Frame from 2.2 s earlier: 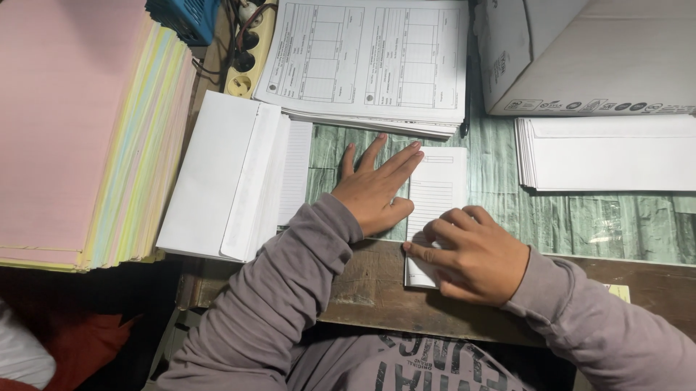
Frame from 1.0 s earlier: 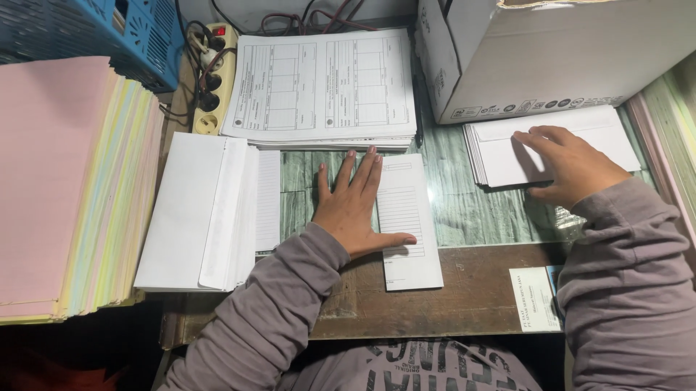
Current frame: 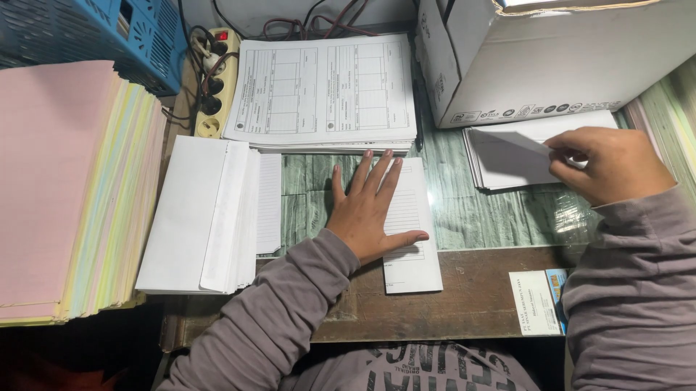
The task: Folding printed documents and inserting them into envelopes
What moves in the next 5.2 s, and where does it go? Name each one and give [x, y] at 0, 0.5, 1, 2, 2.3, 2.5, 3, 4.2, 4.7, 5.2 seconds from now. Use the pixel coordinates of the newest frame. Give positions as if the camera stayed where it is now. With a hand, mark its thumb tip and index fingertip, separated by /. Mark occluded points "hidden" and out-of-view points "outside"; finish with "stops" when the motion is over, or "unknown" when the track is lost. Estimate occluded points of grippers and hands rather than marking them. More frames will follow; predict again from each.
folded white form with lined table: [409, 223] [409, 223] [409, 223] [409, 223] [409, 223] [409, 223] [409, 223] [409, 223] [400, 239] [393, 236]
white envelope with patterned flap strip: [535, 150] [413, 190] [408, 205] [410, 204] [412, 194] [415, 192] [411, 197] [397, 187] [351, 163] [343, 160]
left hand: [425, 238]/[400, 158] [373, 172]/[416, 177] [412, 198]/[405, 183] [380, 185]/[370, 160] [384, 186]/[353, 131] [421, 219]/[373, 135] [408, 227]/[363, 134] [379, 203]/[331, 126] [356, 171]/[292, 122] [350, 167]/[283, 121]
right hand: [554, 161]/[549, 144] [414, 241]/[396, 229] [434, 218]/[429, 148] [434, 216]/[430, 199] [427, 203]/[428, 186] [422, 207]/[421, 192] [413, 212]/[410, 197] [425, 200]/[420, 186] [425, 245]/[396, 229] [402, 261]/[387, 213]

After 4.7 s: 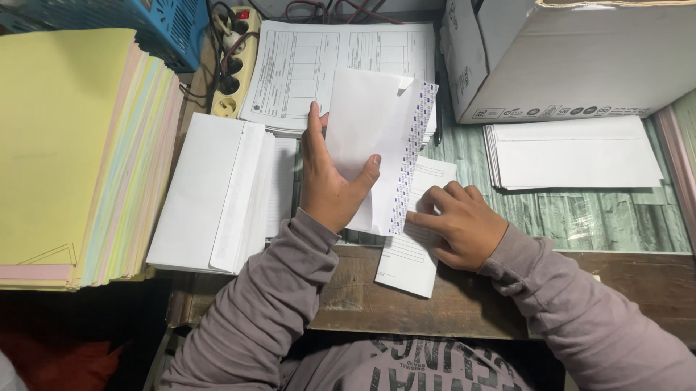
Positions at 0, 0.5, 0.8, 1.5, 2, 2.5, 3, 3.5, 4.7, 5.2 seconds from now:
folded white form with lined table: [413, 232] [403, 229] [412, 229] [465, 231] [568, 155] [689, 126] [508, 158] [482, 164] stops
white envelope with patterned flap strip: [374, 150] [367, 145] [366, 144] [381, 154] [375, 150] [386, 155] [393, 157] [394, 159] [406, 160] [413, 167]
left hand: [375, 159]/[313, 105] [369, 155]/[305, 103] [369, 155]/[304, 103] [381, 160]/[323, 103] [374, 156]/[322, 108] [385, 163]/[335, 112] [395, 168]/[341, 112] [406, 176]/[348, 112] [421, 185]/[345, 110] [420, 185]/[350, 115]
right hand: [437, 240]/[408, 222] [413, 254]/[401, 205] [422, 263]/[413, 196] [458, 266]/[460, 212] [561, 189]/[544, 158] outside/[565, 92] [492, 168]/[490, 144] [461, 184]/[460, 160] [464, 183]/[461, 182] [457, 178]/[462, 170]

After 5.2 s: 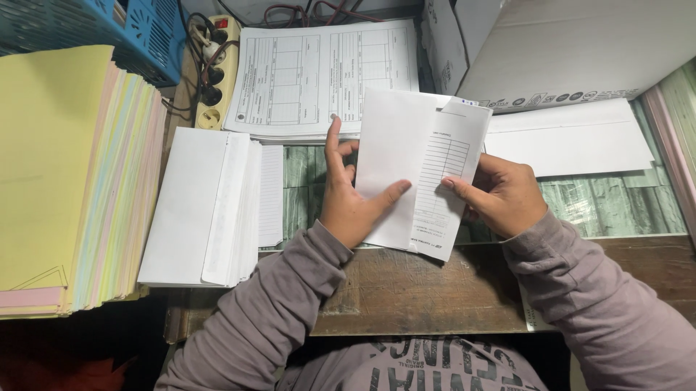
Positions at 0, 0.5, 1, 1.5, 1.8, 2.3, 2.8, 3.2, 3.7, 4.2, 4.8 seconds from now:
white envelope with patterned flap strip: [394, 169] [404, 176] [408, 184] [395, 174] [400, 167] [341, 176] [188, 206] [195, 202] stops
left hand: [404, 186]/[330, 120] [390, 179]/[362, 132] [402, 191]/[376, 130] [385, 177]/[356, 125] [419, 214]/[355, 124] [365, 219]/[330, 142] [240, 225]/[195, 177] [308, 211]/[242, 155] [356, 139]/[362, 111] [348, 137]/[356, 115] [350, 125]/[339, 119]
right hand: [443, 176]/[448, 167] [448, 184]/[442, 164] [441, 190]/[435, 163] [466, 163]/[444, 183] [442, 203]/[407, 178] [441, 217]/[405, 173] [436, 213]/[402, 181] [435, 209]/[403, 187] [429, 211]/[405, 197] [428, 217]/[405, 200] [426, 218]/[404, 202]

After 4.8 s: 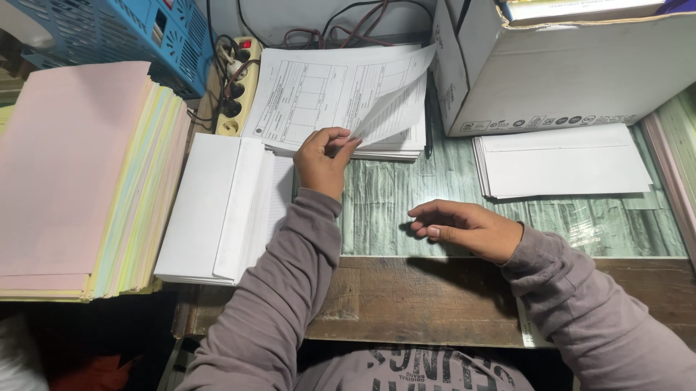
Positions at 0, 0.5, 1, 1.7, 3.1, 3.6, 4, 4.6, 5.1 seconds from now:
white printed form with round logo: [339, 98] [369, 122] [404, 183] [420, 234] [404, 223] [385, 228] stops
left hand: [359, 141]/[349, 135] [391, 172]/[396, 166] [315, 198]/[328, 173] [316, 306]/[273, 256] [407, 256]/[407, 208] [402, 248]/[389, 187] [404, 257]/[394, 187] [409, 269]/[396, 188] [409, 269]/[395, 188]
right hand: [427, 231]/[407, 215] [433, 217]/[418, 193] [487, 188]/[462, 151] [484, 205]/[484, 148] [493, 190]/[473, 204] [432, 243]/[425, 210] [425, 249]/[418, 209] [421, 250]/[414, 210] [419, 250]/[412, 210]

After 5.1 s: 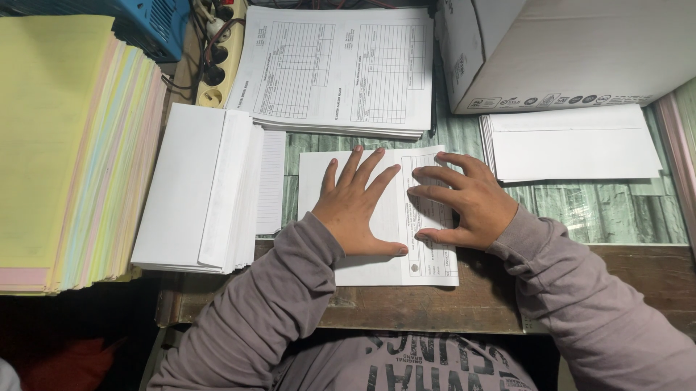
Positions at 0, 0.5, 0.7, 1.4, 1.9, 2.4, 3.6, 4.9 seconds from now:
white printed form with round logo: [388, 217] [387, 217] [387, 217] [387, 218] [383, 217] [388, 218] [389, 219] [417, 232]
left hand: [410, 256]/[396, 169] [408, 256]/[394, 170] [408, 257]/[394, 169] [406, 263]/[393, 169] [403, 264]/[393, 165] [403, 263]/[394, 165] [407, 266]/[395, 168] [316, 192]/[341, 138]
right hand: [419, 234]/[412, 192] [417, 235]/[411, 193] [417, 235]/[411, 193] [417, 246]/[410, 191] [438, 345]/[440, 275] [419, 230]/[439, 180] [430, 194]/[431, 147] [476, 225]/[479, 209]

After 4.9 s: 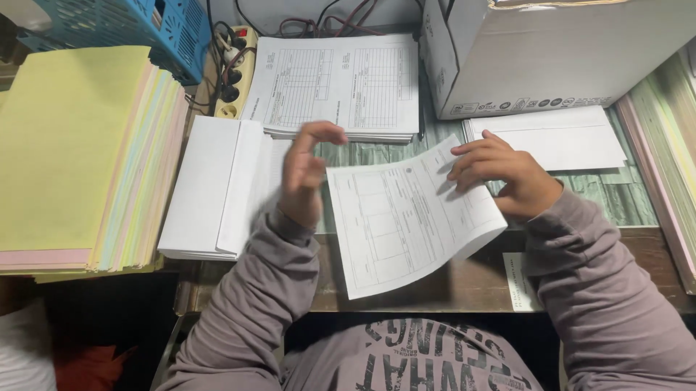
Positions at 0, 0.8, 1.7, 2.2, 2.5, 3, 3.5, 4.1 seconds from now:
white printed form with round logo: [411, 217] [399, 206] [394, 210] stops
left hand: [321, 171]/[341, 132] [391, 208]/[398, 175] [396, 224]/[397, 175] [398, 227]/[397, 174] [401, 239]/[398, 172] [401, 258]/[395, 168] stops
right hand: [462, 208]/[463, 193] [421, 214]/[417, 191] [424, 219]/[418, 178] [424, 221]/[419, 179] [427, 239]/[418, 178] [434, 261]/[416, 177] stops

